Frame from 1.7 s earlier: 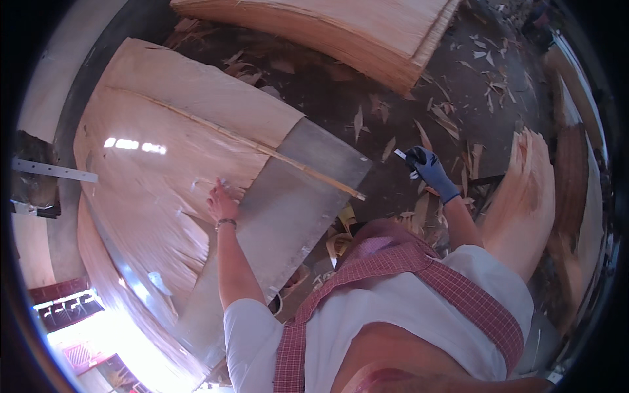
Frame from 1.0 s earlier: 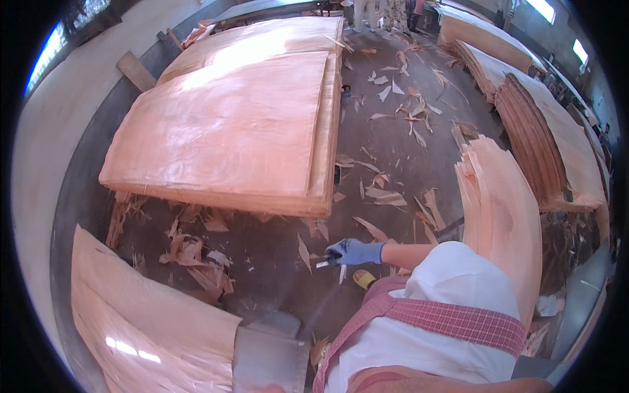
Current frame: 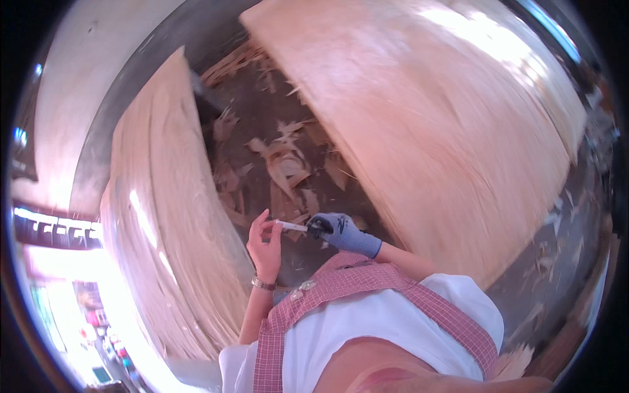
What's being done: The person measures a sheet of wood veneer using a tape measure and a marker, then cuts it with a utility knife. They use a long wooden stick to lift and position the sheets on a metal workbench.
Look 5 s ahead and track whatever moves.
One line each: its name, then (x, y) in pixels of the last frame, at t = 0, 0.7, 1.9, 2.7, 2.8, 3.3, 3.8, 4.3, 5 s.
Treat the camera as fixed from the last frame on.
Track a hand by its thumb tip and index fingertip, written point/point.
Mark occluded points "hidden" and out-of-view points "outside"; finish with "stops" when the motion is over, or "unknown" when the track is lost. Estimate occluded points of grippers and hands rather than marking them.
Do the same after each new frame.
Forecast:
black utility knife: (316, 228) (248, 108) (202, 106) (197, 94) (201, 94) (197, 119) (216, 115) (203, 70) (200, 43)
long white tape strip: (293, 227) (237, 111) (196, 111) (195, 98) (199, 99) (206, 109) (214, 120) (199, 74) (196, 47)
large wood veneer sheet: (172, 211) (172, 211) (172, 211) (172, 211) (172, 211) (172, 211) (172, 211) (183, 148) (178, 144)
left hand: (278, 226)/(268, 215) (195, 115)/(190, 119) (193, 118)/(191, 113) (193, 108)/(190, 105) (199, 111)/(193, 109) (205, 119)/(194, 121) (210, 117)/(195, 117) (183, 81)/(174, 80) (183, 64)/(176, 64)
right hand: (316, 232)/(314, 226) (248, 109)/(247, 108) (199, 107)/(203, 107) (196, 95)/(198, 95) (198, 94)/(201, 95) (196, 120)/(198, 118) (213, 116)/(218, 116) (202, 70)/(203, 72) (199, 43)/(199, 45)

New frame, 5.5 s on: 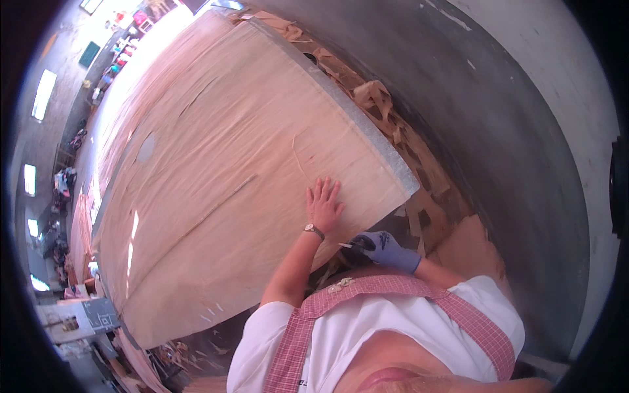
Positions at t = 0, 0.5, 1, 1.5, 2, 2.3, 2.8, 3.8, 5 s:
black utility knife: (360, 244) (351, 248) (343, 250) (242, 320) (207, 302) (217, 285) (159, 288) (147, 344) (145, 344)
long white tape strip: (345, 246) (336, 249) (326, 260) (238, 331) (254, 353) (220, 361) (195, 364) (177, 366) (174, 371)
large wood veneer sheet: (236, 201) (249, 199) (231, 213) (231, 213) (165, 282) (162, 293) (144, 313) (134, 331) (134, 331)
left hand: (341, 203)/(337, 181) (340, 208)/(337, 185) (330, 210)/(323, 189) (221, 280)/(212, 279) (200, 324)/(196, 325) (182, 325)/(173, 327) (160, 341)/(157, 343) (150, 345)/(147, 344) (149, 348)/(145, 350)
right hand: (357, 249)/(355, 240) (350, 253)/(345, 245) (341, 255)/(335, 253) (244, 329)/(244, 327) (211, 305)/(208, 302) (219, 288)/(215, 284) (162, 291)/(157, 287) (148, 344)/(146, 341) (147, 345)/(145, 341)

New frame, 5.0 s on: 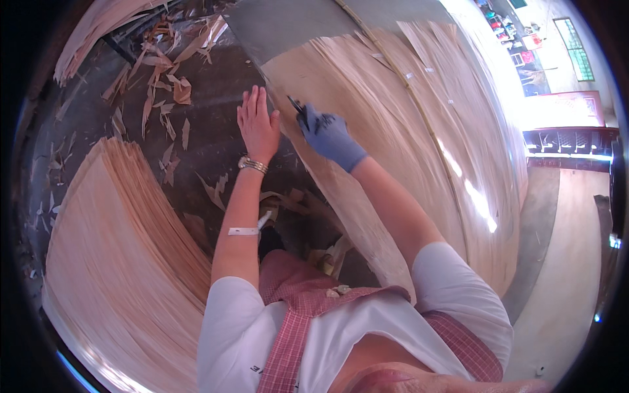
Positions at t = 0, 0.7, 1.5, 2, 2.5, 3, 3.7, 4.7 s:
black utility knife: (299, 110) (302, 129) (379, 262) (400, 295) (413, 320) (421, 338) (429, 353) (428, 343)
long white tape strip: (246, 231) (210, 177) (319, 312) (352, 345) (375, 353) (383, 356) (391, 364) (395, 380)
narrow veneer offcut strip: hidden (331, 199) (365, 251) (387, 291) (402, 317) (410, 327) (417, 339) (424, 347)
left hand: (277, 112)/(265, 89) (272, 95)/(278, 75) (365, 215)/(340, 219) (398, 279)/(382, 280) (414, 311)/(399, 312) (413, 324)/(410, 320) (427, 334)/(411, 333) (420, 347)/(423, 345)
right hand: (300, 122)/(309, 115) (312, 148)/(314, 137) (382, 272)/(386, 264) (402, 304)/(405, 299) (415, 326)/(418, 320) (422, 342)/(423, 338) (430, 356)/(432, 353) (429, 346)/(430, 342)

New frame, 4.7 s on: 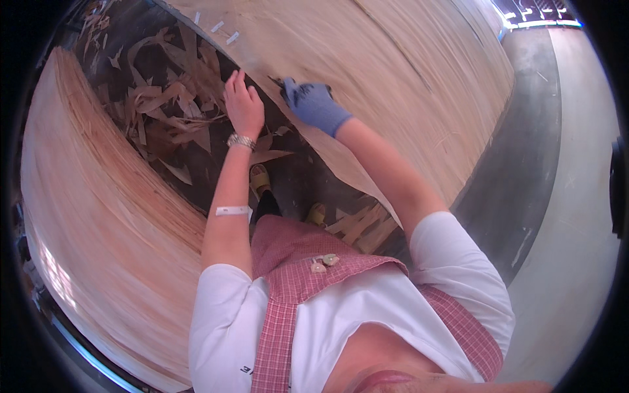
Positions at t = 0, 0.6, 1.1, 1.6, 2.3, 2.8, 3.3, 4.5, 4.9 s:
black utility knife: (282, 87) (255, 64) (320, 128) (401, 224) (416, 202) (420, 199) (432, 158) hidden hidden
long white tape strip: (233, 210) (209, 171) (248, 220) (251, 199) (232, 212) (184, 220) (87, 148) hidden hidden
narrow veneer offcut strip: (329, 152) (329, 152) (340, 171) (331, 159) (272, 174) (218, 177) (95, 37) hidden hidden
left hand: (252, 88)/(244, 71) (223, 61)/(230, 44) (293, 96)/(276, 106) (296, 101)/(287, 113) (238, 145)/(234, 143) (170, 169)/(170, 169) (89, 56)/(93, 53) unknown
right hand: (291, 98)/(295, 90) (262, 71)/(265, 64) (331, 141)/(334, 132) (401, 231)/(405, 224) (414, 204)/(420, 199) (418, 198)/(421, 193) (429, 151)/(438, 152) unknown

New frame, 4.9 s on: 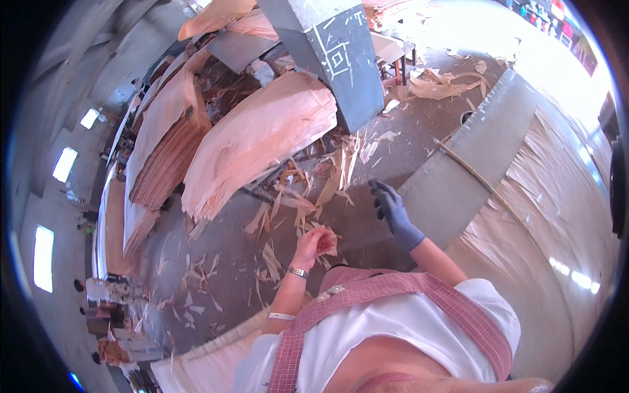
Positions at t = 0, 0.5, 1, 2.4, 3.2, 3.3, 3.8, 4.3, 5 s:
black utility knife: (376, 188) (313, 129) (312, 96) (277, 92) (276, 79) stops
long white tape strip: (282, 316) (245, 181) (252, 150) (240, 141) (233, 131) stops
flat metal blade: hidden hidden hidden (278, 81) (284, 60) stops
left hand: (322, 227)/(330, 232) (312, 119)/(319, 121) (313, 104)/(315, 92) (280, 87)/(284, 92) (273, 78)/(279, 82) (275, 78)/(280, 82) stops
right hand: (379, 193)/(374, 184) (319, 123)/(324, 115) (316, 93)/(315, 98) (285, 83)/(282, 79) (281, 63)/(282, 65) stops

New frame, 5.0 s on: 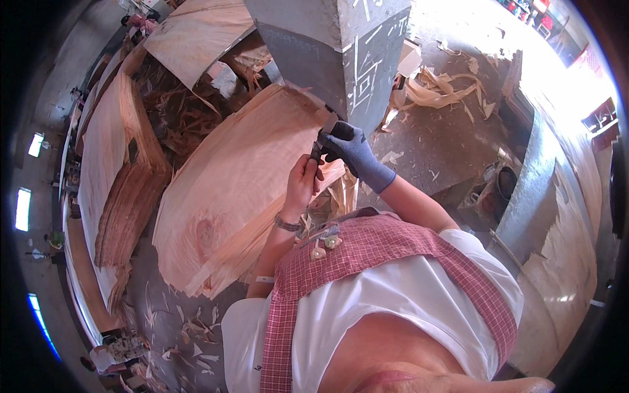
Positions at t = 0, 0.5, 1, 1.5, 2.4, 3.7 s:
black utility knife: (316, 158) (317, 161) (319, 171) (335, 180) (294, 202) (278, 218)
long white tape strip: (264, 279) (265, 282) (276, 281) (296, 271) (301, 306) (289, 326)
flat metal blade: (328, 125) (329, 129) (336, 141) (346, 162) (307, 174) (281, 173)
left hand: (313, 159)/(321, 165) (314, 163)/(323, 168) (323, 169)/(329, 168) (337, 178)/(336, 180) (289, 194)/(300, 194) (274, 203)/(273, 186)
right hand: (324, 136)/(322, 135) (324, 142)/(322, 141) (333, 152)/(331, 156) (358, 156)/(352, 151) (312, 158)/(319, 163) (286, 154)/(290, 158)

